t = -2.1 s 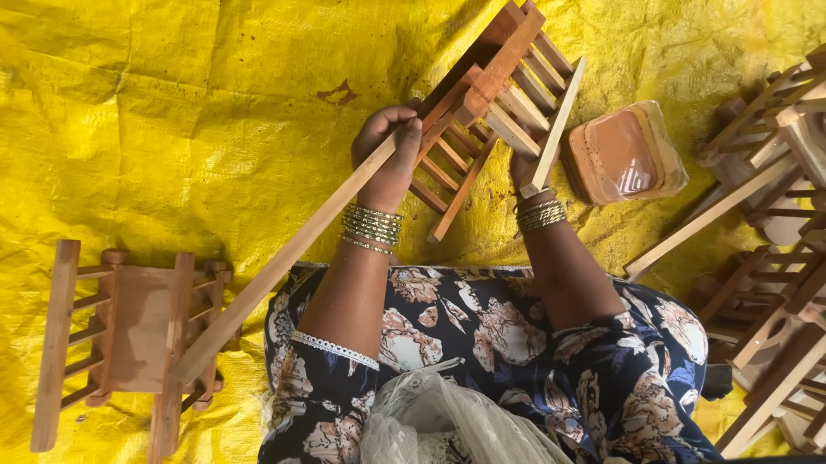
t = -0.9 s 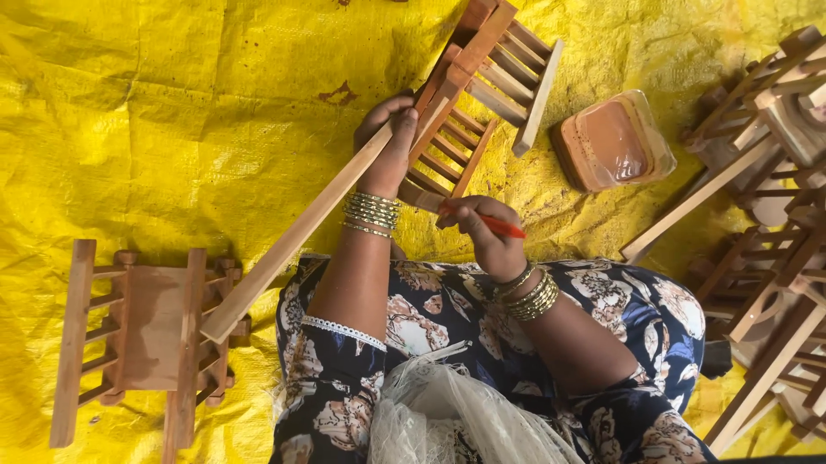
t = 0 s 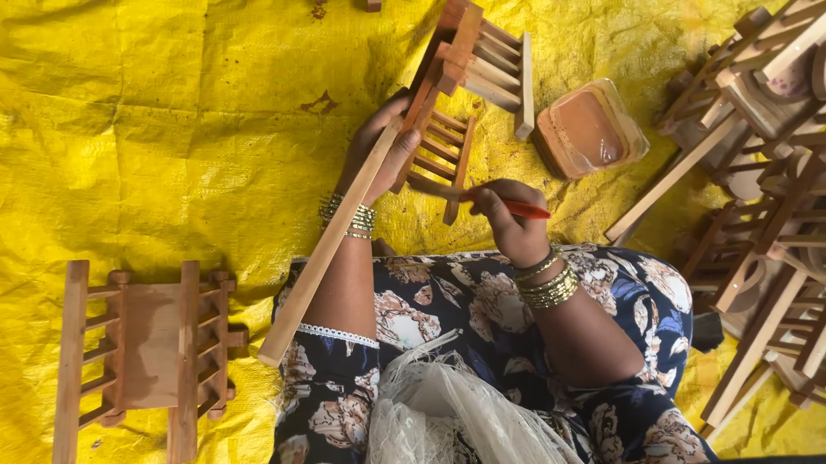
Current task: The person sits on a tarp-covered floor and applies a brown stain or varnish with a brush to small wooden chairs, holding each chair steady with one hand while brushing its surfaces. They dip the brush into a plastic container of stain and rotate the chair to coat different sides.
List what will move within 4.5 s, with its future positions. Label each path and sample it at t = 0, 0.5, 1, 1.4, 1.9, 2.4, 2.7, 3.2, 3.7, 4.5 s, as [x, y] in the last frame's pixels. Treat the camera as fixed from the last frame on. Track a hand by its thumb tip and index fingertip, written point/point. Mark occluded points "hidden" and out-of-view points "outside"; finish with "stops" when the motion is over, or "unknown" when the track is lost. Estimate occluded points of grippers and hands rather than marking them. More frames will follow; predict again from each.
small wooden cart with slatted rails and long pole: [436, 93] [440, 91] [444, 94] [433, 86] [461, 86] [433, 67] [444, 56] [443, 43] [453, 46] [432, 116]
paintbrush with red-orange handle: [478, 197] [476, 194] [475, 209] [486, 227] [474, 217] [463, 193] [481, 171] [493, 171] [489, 163] [494, 158]
left hand: [421, 134]/[407, 97] [428, 141]/[413, 100] [432, 150]/[421, 103] [425, 147]/[408, 100] [444, 146]/[431, 100] [411, 107]/[403, 78] [413, 92]/[405, 63] [429, 95]/[418, 50] [436, 102]/[426, 56] [354, 87]/[386, 95]
right hand: [481, 192]/[468, 196] [482, 186]/[476, 185] [470, 205]/[469, 203] [465, 220]/[460, 219] [461, 215]/[457, 210] [461, 194]/[455, 198] [478, 174]/[473, 163] [482, 170]/[476, 167] [485, 165]/[478, 163] [495, 161]/[481, 158]

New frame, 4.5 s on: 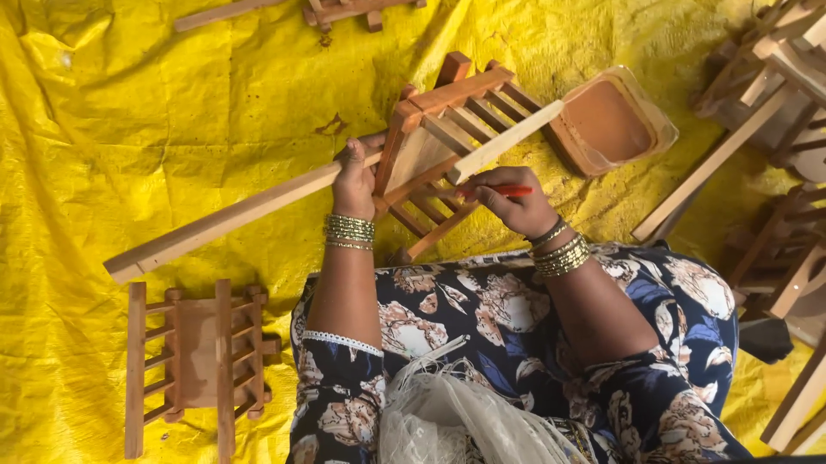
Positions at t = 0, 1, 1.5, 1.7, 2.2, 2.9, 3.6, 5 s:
paintbrush with red-orange handle: [478, 191] [497, 181] [521, 169] [514, 171] [516, 166] [475, 181] [433, 219] [437, 231]
right hand: [477, 194]/[466, 192] [489, 184]/[480, 184] [511, 170]/[504, 169] [512, 172]/[505, 173] [521, 167]/[514, 165] [488, 181]/[473, 180] [438, 224]/[427, 217] [447, 238]/[433, 232]

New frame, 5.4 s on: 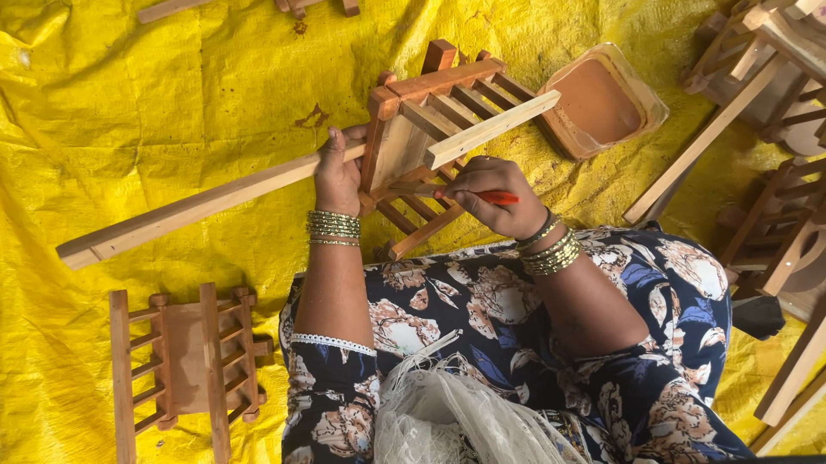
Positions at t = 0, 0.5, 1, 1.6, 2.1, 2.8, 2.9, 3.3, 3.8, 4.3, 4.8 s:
paintbrush with red-orange handle: [452, 193] [451, 191] [485, 166] [469, 179] [455, 191] [650, 132] [635, 132] [659, 129] [669, 135] [690, 140] [726, 134]
left hand: [329, 130]/[369, 130] [325, 130]/[364, 132] [323, 131]/[362, 132] [323, 130]/[362, 130] [319, 130]/[356, 130] [308, 135]/[346, 134] [307, 137]/[354, 136] stops
right hand: [458, 199]/[446, 196] [462, 192]/[452, 191] [482, 168]/[474, 162] [461, 178]/[454, 179] [452, 195]/[443, 191] [655, 130]/[656, 129] [635, 131]/[641, 128] [670, 129]/[671, 126] [685, 130]/[677, 131] [710, 126]/[700, 145] [739, 129]/[734, 134]

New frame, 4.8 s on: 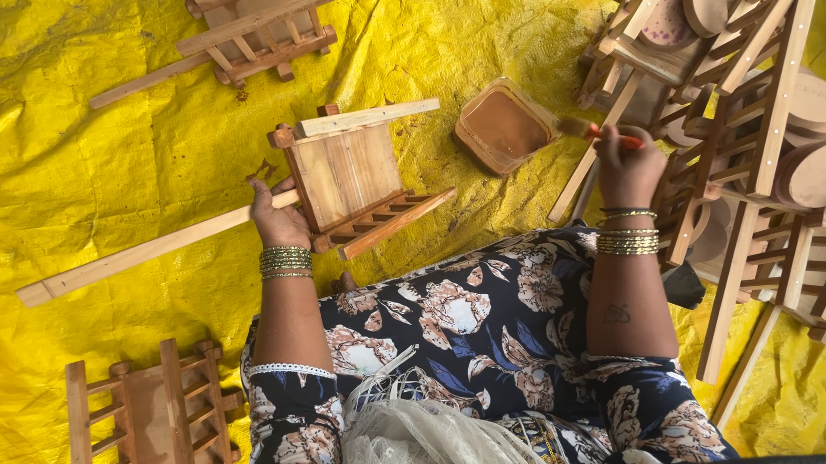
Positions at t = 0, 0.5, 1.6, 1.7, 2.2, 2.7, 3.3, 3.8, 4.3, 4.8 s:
paintbrush with red-orange handle: [599, 133] [548, 176] [573, 156] [571, 142] [418, 149] [468, 134] [511, 123] [398, 176] [477, 131] [409, 180]
right hand: [606, 127]/[606, 132] [552, 197]/[553, 181] [592, 155]/[584, 152] [595, 147]/[584, 148] [463, 144]/[445, 143] [504, 130]/[489, 130] [526, 125]/[521, 125] [407, 196]/[405, 186] [490, 140]/[482, 134] [423, 202]/[419, 186]

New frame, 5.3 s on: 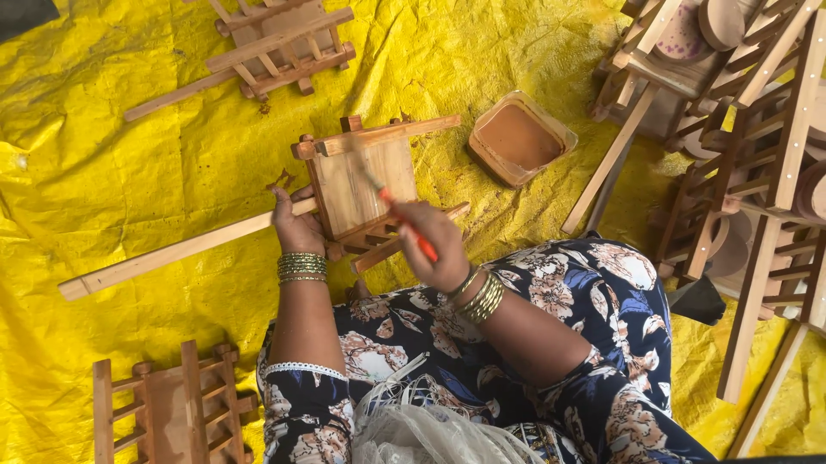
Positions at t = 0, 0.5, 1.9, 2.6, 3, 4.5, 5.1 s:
small wooden cart with slatted rails and long pole: [363, 186] [363, 181] [367, 184] [368, 187] [376, 183] [381, 187] [370, 188]
paintbrush with red-orange handle: [388, 198] [428, 191] [372, 197] [371, 196] [395, 185] [423, 190] [421, 198]
left hand: [272, 189]/[309, 189] [276, 181]/[314, 184] [299, 177]/[338, 174] [323, 181]/[353, 171] [321, 178]/[350, 168] [322, 185]/[352, 176] [296, 186]/[336, 176]
right hand: [406, 228]/[397, 212] [446, 214]/[439, 197] [383, 241]/[375, 217] [380, 238]/[373, 207] [398, 233]/[397, 194] [421, 225]/[424, 196] [428, 224]/[423, 198]

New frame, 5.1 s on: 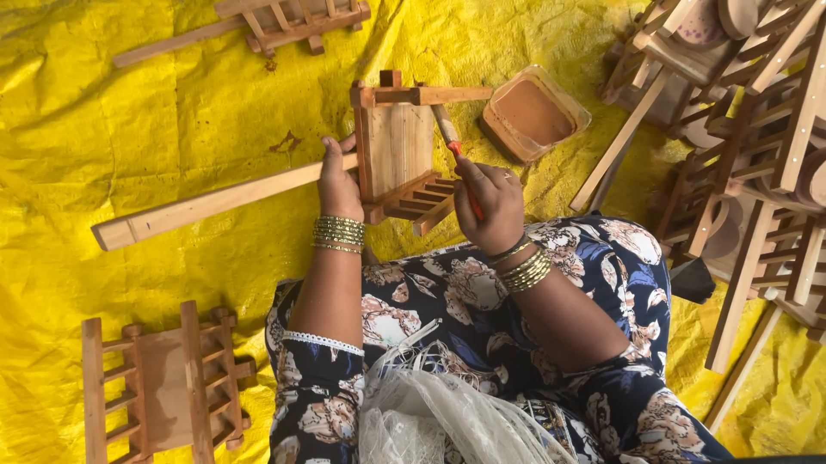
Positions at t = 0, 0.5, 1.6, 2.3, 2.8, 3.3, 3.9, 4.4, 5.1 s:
small wooden cart with slatted rails and long pole: [394, 150] [393, 150] [393, 150] [392, 148] [378, 152] [380, 145] [372, 146] [374, 141] [379, 142]
paintbrush with red-orange handle: [457, 155] [437, 144] [465, 145] [454, 143] [471, 118] [472, 115] [481, 119] [431, 73] [453, 72]
left hand: [323, 140]/[358, 136] [312, 141]/[348, 141] [307, 145]/[345, 145] [305, 144]/[343, 145] [283, 150]/[326, 147] [288, 147]/[329, 144] [286, 148]/[325, 147] [290, 142]/[329, 141] [295, 140]/[334, 139]
right hand: [461, 180]/[460, 154] [449, 171]/[445, 151] [466, 166]/[464, 145] [458, 168]/[457, 149] [497, 127]/[484, 124] [471, 120]/[468, 110] [481, 124]/[481, 113] [442, 87]/[440, 77] [460, 83]/[457, 73]

